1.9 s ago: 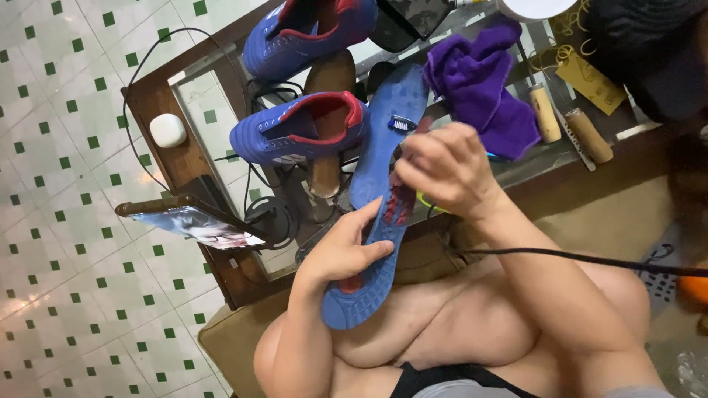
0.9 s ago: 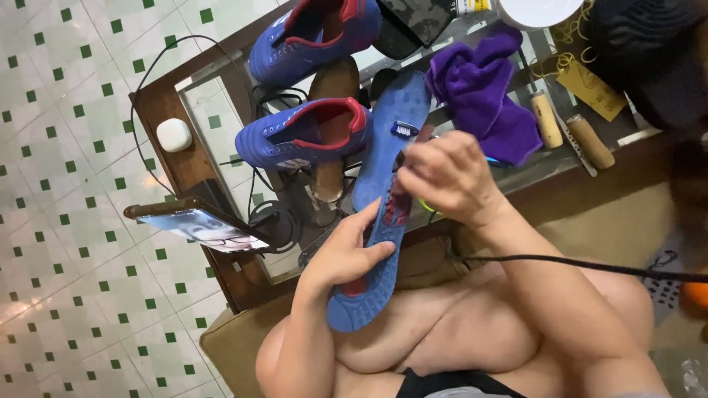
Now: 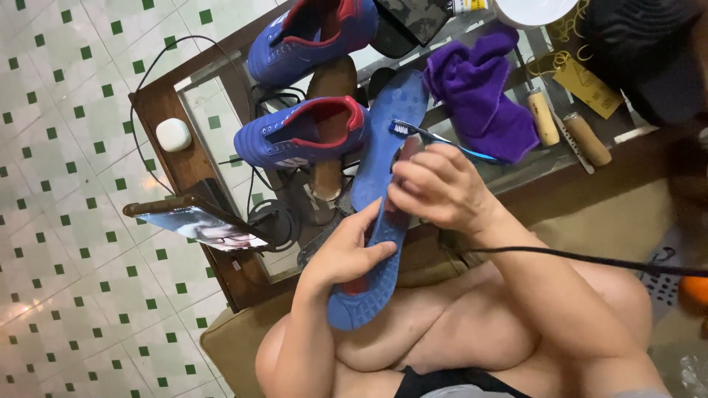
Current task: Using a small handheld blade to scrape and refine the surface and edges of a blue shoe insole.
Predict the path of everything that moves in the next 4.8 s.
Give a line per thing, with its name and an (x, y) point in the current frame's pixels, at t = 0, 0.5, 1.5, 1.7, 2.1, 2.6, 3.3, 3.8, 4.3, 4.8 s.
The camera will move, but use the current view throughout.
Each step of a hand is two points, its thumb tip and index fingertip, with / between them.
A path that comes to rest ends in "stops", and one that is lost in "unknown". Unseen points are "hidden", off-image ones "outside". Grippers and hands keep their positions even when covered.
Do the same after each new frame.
small handheld blade: (398, 172) (408, 150) (415, 144) (406, 151) (412, 150) (424, 145) (420, 141) (404, 159) (412, 142) (410, 150)
left hand: (390, 250)/(396, 197) (391, 251)/(397, 198) (383, 233)/(390, 178) (377, 231)/(388, 178) (377, 235)/(388, 182) (374, 236)/(390, 183) (376, 236)/(394, 183) (376, 236)/(396, 187) (376, 236)/(398, 188) (374, 234)/(390, 183)
right hand: (400, 173)/(391, 186) (403, 159)/(400, 168) (416, 143)/(416, 151) (401, 157)/(403, 164) (406, 159)/(404, 167) (411, 147)/(413, 155) (417, 144)/(411, 154) (407, 153)/(404, 171) (412, 140)/(407, 152) (412, 146)/(409, 159)

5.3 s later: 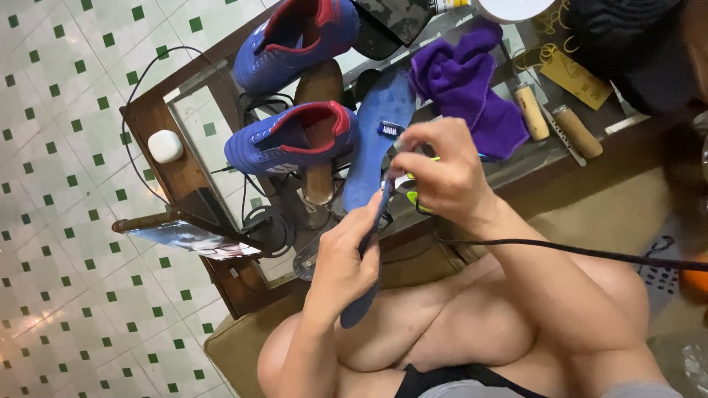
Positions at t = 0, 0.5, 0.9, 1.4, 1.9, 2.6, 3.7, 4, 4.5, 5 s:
blue insole with red pads: (367, 248) (351, 242) (332, 270) (365, 221) (375, 213) (374, 211) (373, 213) stops
small handheld blade: (394, 158) (410, 142) (427, 140) (419, 200) (410, 194) (405, 166) (408, 164) (406, 167) (403, 172) (404, 176)
left hand: (370, 239)/(385, 189) (366, 236)/(379, 204) (352, 260)/(344, 210) (384, 207)/(386, 193) (382, 205)/(394, 189) (373, 209)/(385, 192) (369, 214)/(385, 196) stops
right hand: (393, 155)/(390, 169) (414, 137)/(405, 141) (438, 149)/(426, 142) (414, 185)/(417, 185) (399, 198)/(399, 206) (391, 177)/(394, 178) (401, 170)/(391, 177) (394, 178)/(390, 182) (388, 182)/(393, 184) (388, 190)/(394, 187)

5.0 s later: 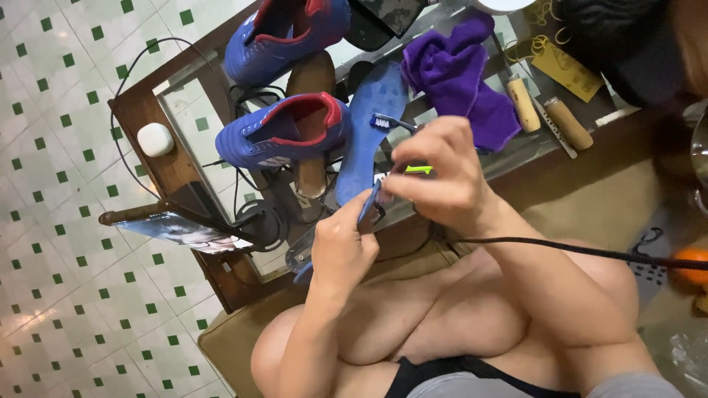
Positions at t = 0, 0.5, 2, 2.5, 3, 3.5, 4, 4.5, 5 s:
small handheld blade: (393, 174) (385, 186) (380, 200) (395, 171) (387, 189) (385, 181) (389, 174) (390, 172) (394, 166)
right hand: (376, 188)/(383, 185) (371, 196)/(378, 191) (382, 204)/(372, 209) (385, 173)/(380, 183) (382, 181)/(381, 192) (371, 189)/(379, 192) (379, 178)/(384, 179) (377, 185)/(379, 187) (385, 175)/(384, 179)

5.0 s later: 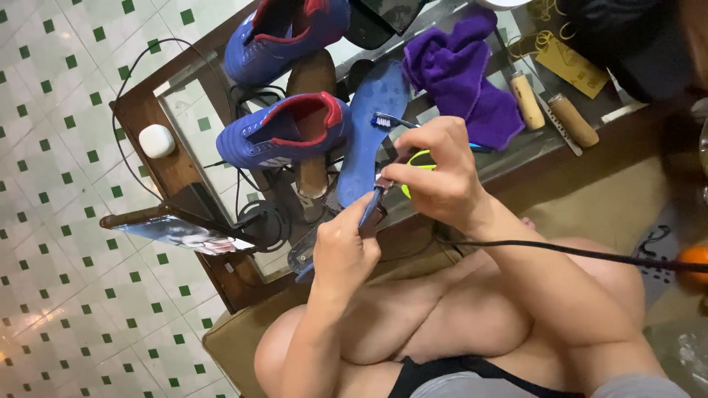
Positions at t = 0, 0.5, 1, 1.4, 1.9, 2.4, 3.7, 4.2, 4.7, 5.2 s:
small handheld blade: (394, 167) (386, 184) (393, 160) (380, 194) (381, 194) (383, 189) (390, 176) (380, 196) (394, 166) (387, 191)
left hand: (369, 213)/(377, 196) (368, 213)/(378, 195) (362, 212)/(374, 195) (357, 215)/(370, 194) (358, 217)/(371, 195) stops
right hand: (384, 176)/(384, 179) (380, 177)/(380, 187) (380, 174)/(380, 183) (372, 190)/(374, 203) (373, 190)/(374, 204) (372, 190)/(376, 197) (374, 183)/(379, 182) (368, 211)/(372, 203) (376, 187)/(378, 184) (378, 194)/(380, 193)

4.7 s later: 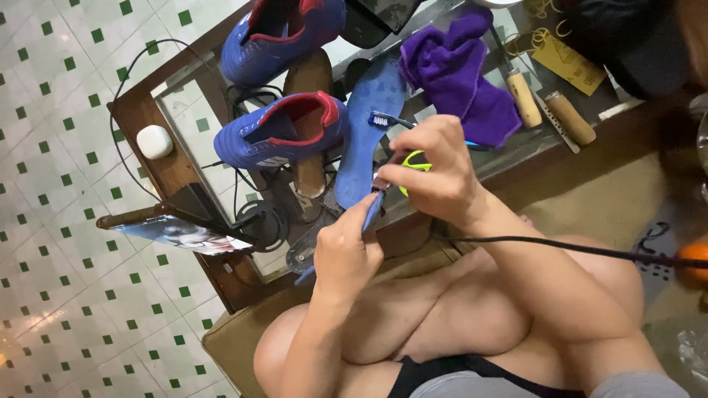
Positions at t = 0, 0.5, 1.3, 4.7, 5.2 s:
small handheld blade: (392, 165) (385, 190) (380, 184) hidden hidden
left hand: (358, 224)/(375, 197) (358, 221)/(372, 198) (360, 221)/(374, 197) (372, 215)/(379, 210) (368, 213)/(379, 209)

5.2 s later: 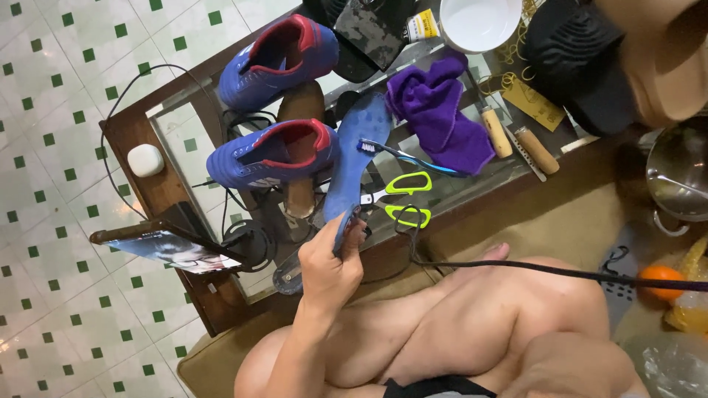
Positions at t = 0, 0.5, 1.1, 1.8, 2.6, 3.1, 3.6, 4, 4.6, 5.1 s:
small handheld blade: hidden hidden (412, 151) (367, 203) (367, 200) (381, 174) (372, 201) (371, 200) (377, 194) (375, 195)
left hand: (354, 224)/(364, 220) (355, 223)/(364, 222) (354, 224)/(363, 230) (351, 228)/(362, 216) (340, 245)/(357, 213) stops

